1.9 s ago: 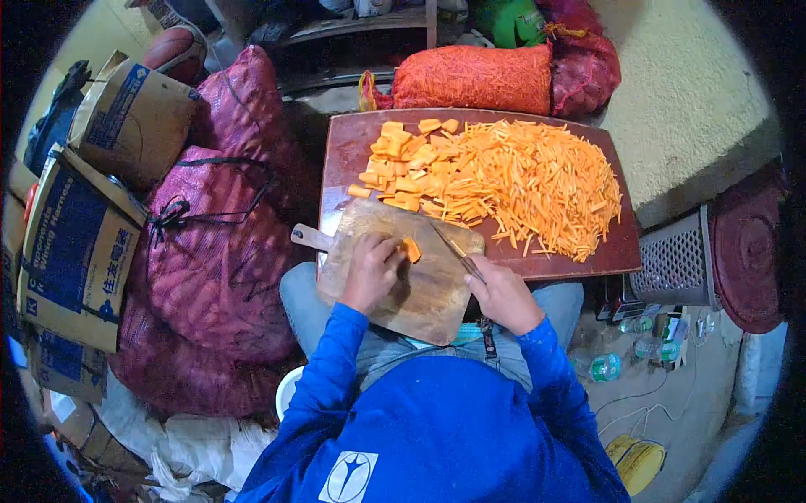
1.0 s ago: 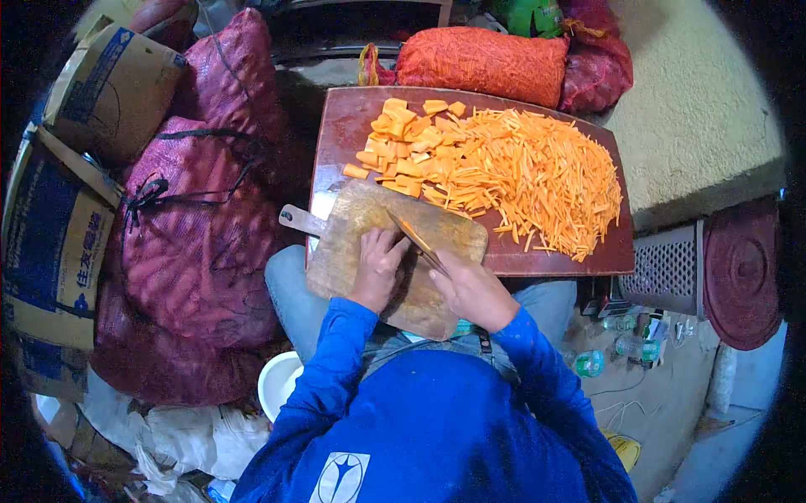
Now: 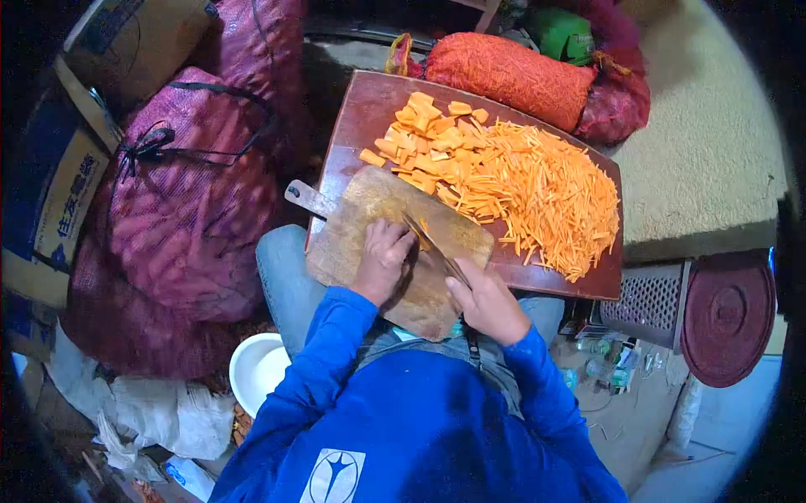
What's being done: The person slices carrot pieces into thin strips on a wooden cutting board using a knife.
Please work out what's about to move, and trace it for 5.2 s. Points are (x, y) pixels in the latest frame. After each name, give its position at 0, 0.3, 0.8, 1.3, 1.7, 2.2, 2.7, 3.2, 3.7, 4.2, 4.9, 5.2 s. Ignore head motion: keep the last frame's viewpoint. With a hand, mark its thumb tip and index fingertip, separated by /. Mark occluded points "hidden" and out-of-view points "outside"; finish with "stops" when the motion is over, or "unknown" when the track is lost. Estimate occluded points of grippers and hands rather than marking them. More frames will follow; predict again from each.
kitchen knife: (435, 248) (424, 238) (432, 248) (429, 249) (448, 257) (518, 234) (461, 275) (526, 249) (473, 255) stops
left hand: (404, 253)/(412, 236) (406, 256)/(413, 237) (405, 255)/(411, 236) (405, 255)/(411, 236) (403, 245)/(405, 235) (381, 249)/(384, 233) (419, 254)/(424, 247) (402, 243)/(401, 235) (459, 169)/(468, 154) (456, 171)/(466, 154) (458, 166)/(454, 160) (455, 168)/(455, 156)
right hand: (449, 283)/(450, 265) (437, 272)/(438, 253) (443, 277)/(445, 259) (442, 282)/(441, 266) (461, 286)/(458, 269) (517, 259)/(520, 243) (470, 309)/(468, 291) (519, 269)/(520, 254) (477, 290)/(483, 274) stops

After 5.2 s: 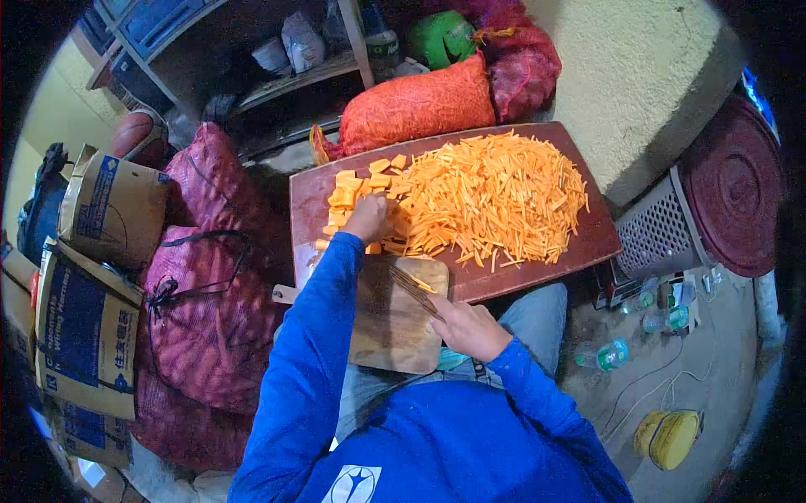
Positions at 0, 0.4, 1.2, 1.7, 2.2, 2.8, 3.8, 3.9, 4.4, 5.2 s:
kitchen knife: (416, 290) (416, 292) (426, 291) (403, 300) (403, 305) (399, 304) (392, 306) (393, 304) (385, 301) (397, 301)
carrot piece: hidden (398, 221) (390, 299) (391, 295) (391, 296) (389, 298) (390, 299) (389, 296) (390, 295) (398, 290)
left hand: (394, 219)/(391, 209) (392, 231)/(393, 217) (394, 310)/(385, 295) (387, 310)/(388, 300) (392, 305)/(387, 294) (388, 309)/(386, 300) (386, 314)/(384, 301) (386, 315)/(384, 303) (386, 319)/(385, 305) (379, 309)/(379, 306)
right hand: (433, 323)/(437, 303) (433, 324)/(437, 305) (438, 313)/(436, 298) (416, 322)/(415, 313) (421, 326)/(422, 315) (418, 330)/(420, 318) (411, 331)/(415, 317) (415, 328)/(416, 315) (399, 326)/(403, 308) (421, 323)/(421, 308)

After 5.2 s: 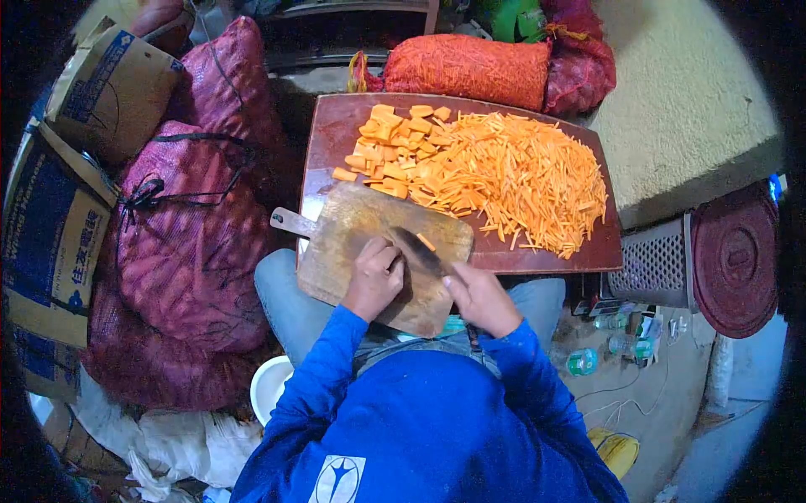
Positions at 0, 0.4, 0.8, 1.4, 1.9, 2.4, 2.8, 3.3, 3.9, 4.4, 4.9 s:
kitchen knife: (422, 254) (466, 237) (449, 238) (463, 239) (442, 259) (427, 246) (426, 246) (416, 239) (415, 247) (425, 252) (487, 218)
carrot piece: hidden hidden (397, 185) (398, 180) (415, 237) (417, 239) (417, 239) (414, 238) (415, 240) (417, 239) hidden
left hand: (398, 259)/(399, 254) (401, 238)/(402, 230) (390, 185)/(394, 174) (391, 205)/(406, 187) (401, 260)/(414, 243) (405, 263)/(413, 241) (405, 264)/(411, 239) (403, 263)/(407, 242) (400, 262)/(404, 240) (396, 264)/(402, 246) (388, 235)/(388, 226)
right hand: (444, 283)/(444, 268) (471, 262)/(476, 245) (462, 269)/(468, 260) (470, 263)/(471, 253) (457, 287)/(455, 274) (440, 275)/(445, 263) (441, 277)/(443, 262) (431, 267)/(438, 254) (432, 276)/(438, 262) (438, 283)/(441, 267) (490, 241)/(493, 228)

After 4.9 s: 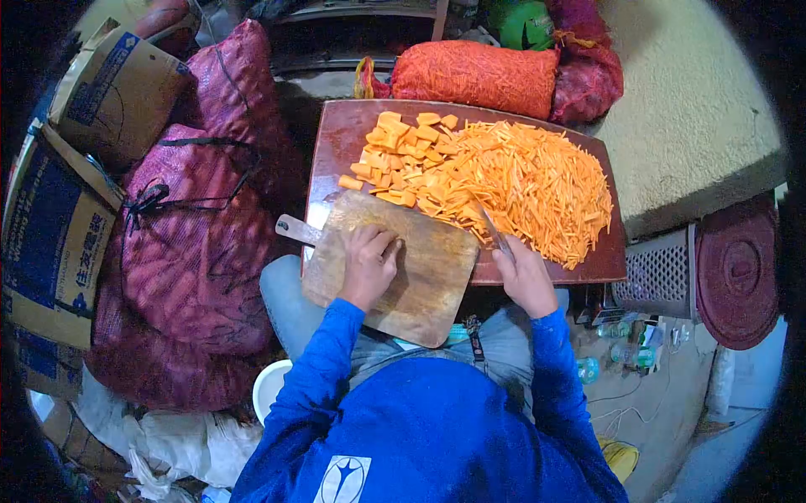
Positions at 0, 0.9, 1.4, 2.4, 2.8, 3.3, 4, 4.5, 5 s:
kitchen knife: (492, 230) (448, 252) (451, 254) (448, 259) (442, 273) (447, 274) (438, 273) (433, 264) (458, 267)
carrot piece: hidden (392, 152) (417, 248) (405, 238) (415, 258) (410, 255) (407, 261) (402, 259) (424, 249)
left hand: (394, 245)/(394, 236) (399, 162)/(394, 143) (427, 261)/(418, 241) (410, 241)/(407, 223) (417, 264)/(418, 244) (406, 262)/(409, 246) (406, 261)/(407, 245) (403, 260)/(404, 245) (417, 262)/(417, 245)
right hand: (495, 253)/(499, 240) (458, 284)/(463, 272) (457, 280)/(465, 272) (458, 287)/(461, 278) (453, 297)/(449, 288) (462, 304)/(458, 293) (451, 306)/(450, 298) (447, 289)/(446, 284) (467, 292)/(464, 278)

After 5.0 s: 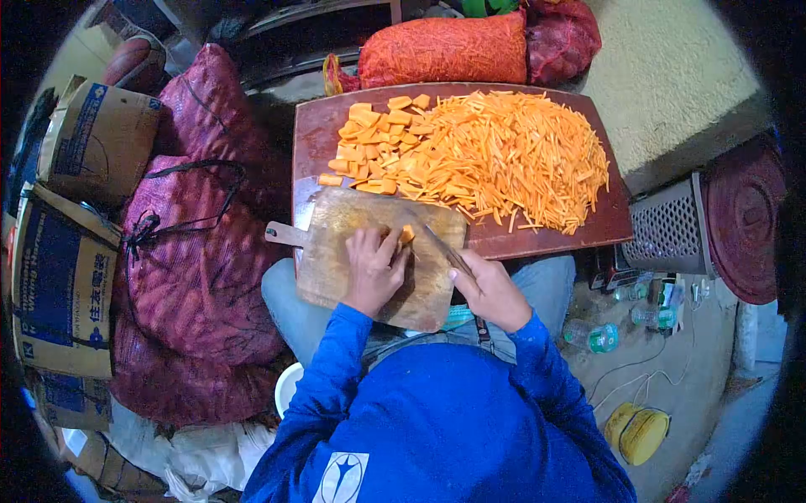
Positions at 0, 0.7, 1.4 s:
kitchen knife: (442, 248) (435, 259) (415, 245)
right hand: (454, 272)/(450, 258) (447, 285)/(450, 273) (430, 271)/(436, 257)

